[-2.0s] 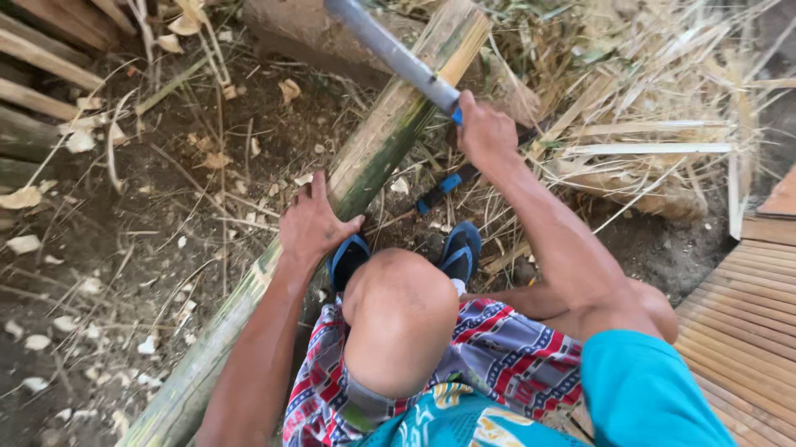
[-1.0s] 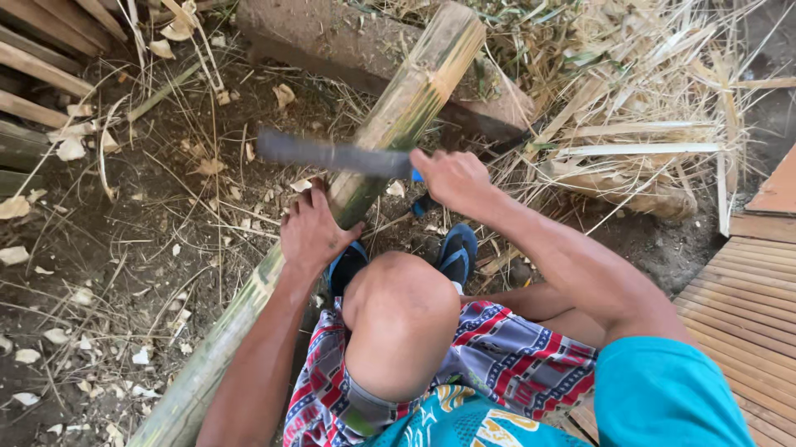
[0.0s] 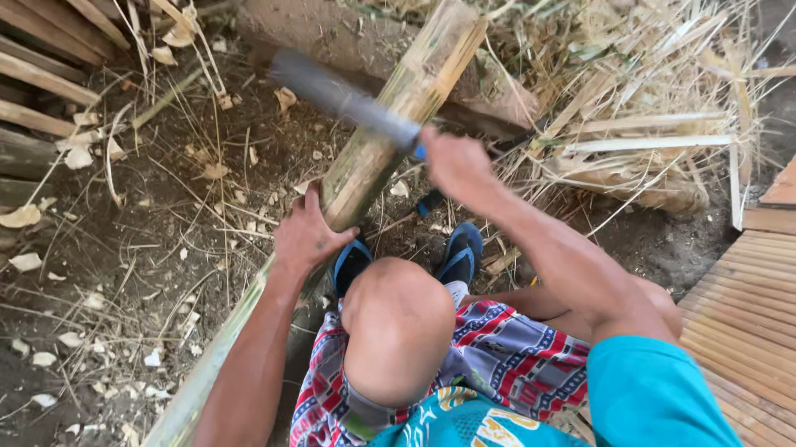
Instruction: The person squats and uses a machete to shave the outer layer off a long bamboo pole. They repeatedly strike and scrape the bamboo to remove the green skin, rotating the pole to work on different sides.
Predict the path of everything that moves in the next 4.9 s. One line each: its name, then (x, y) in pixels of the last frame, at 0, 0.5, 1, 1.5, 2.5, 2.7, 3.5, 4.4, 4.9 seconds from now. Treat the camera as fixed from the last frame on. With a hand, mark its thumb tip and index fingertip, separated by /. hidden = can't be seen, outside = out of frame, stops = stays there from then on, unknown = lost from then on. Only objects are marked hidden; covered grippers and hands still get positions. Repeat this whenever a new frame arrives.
long bamboo pole: (342, 195) (342, 196) (341, 193) (315, 202) (337, 181) (334, 184) (335, 182) (366, 184) (364, 186)
machete with blue handle: (371, 114) (369, 151) (409, 69) (418, 76) (472, 2) outside (479, 29) (482, 41) (481, 45)
left hand: (356, 235)/(312, 186) (357, 231)/(309, 181) (354, 231)/(308, 180) (417, 154)/(364, 92) (430, 136)/(379, 78) (427, 137)/(376, 77) (430, 133)/(378, 79) (420, 127)/(374, 93) (419, 125)/(383, 93)
right hand: (441, 145)/(438, 147) (440, 146)/(439, 148) (476, 109)/(477, 90) (475, 120)/(479, 108) (481, 48)/(495, 35) (480, 39)/(495, 32) (493, 83)/(506, 72) (504, 101)/(510, 90) (498, 106)/(508, 98)

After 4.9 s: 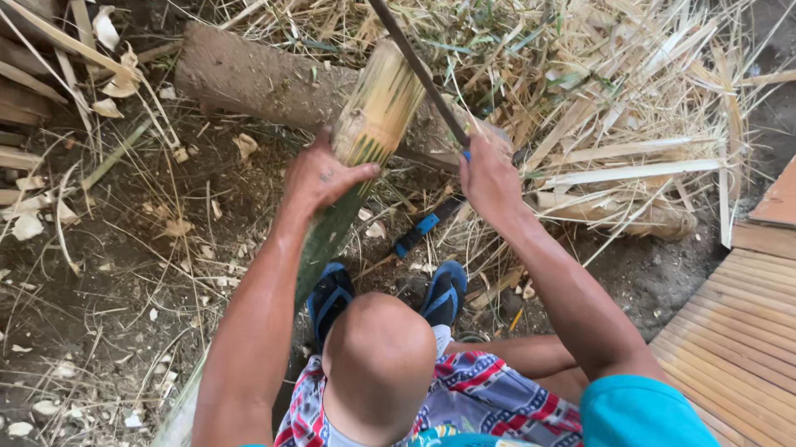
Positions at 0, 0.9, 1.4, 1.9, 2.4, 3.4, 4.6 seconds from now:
long bamboo pole: (323, 241) (334, 251) (323, 249) (319, 245) (322, 240) (317, 251) (307, 245)
machete with blue handle: (433, 92) (432, 88) (425, 81) (420, 79) (412, 72) (411, 82) (401, 86)
left hand: (376, 175)/(338, 141) (387, 190)/(343, 140) (378, 187)/(347, 145) (372, 184)/(363, 152) (380, 184)/(334, 128) (374, 192)/(354, 145) (362, 192)/(331, 124)
right hand: (456, 152)/(466, 145) (455, 146)/(466, 145) (445, 144)/(458, 126) (443, 144)/(456, 128) (436, 130)/(447, 114) (432, 143)/(443, 131) (424, 144)/(437, 123)

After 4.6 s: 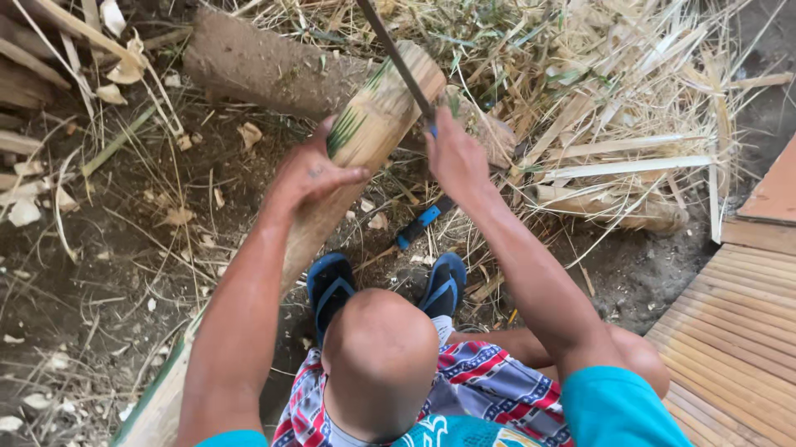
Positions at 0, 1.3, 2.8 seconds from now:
long bamboo pole: (311, 231) (273, 235) (306, 238)
machete with blue handle: (405, 75) (402, 84) (410, 129)
left hand: (366, 179)/(336, 113) (374, 180)/(336, 111) (353, 178)/(356, 134)
right hand: (428, 132)/(441, 112) (428, 149)/(440, 137) (439, 192)/(449, 175)

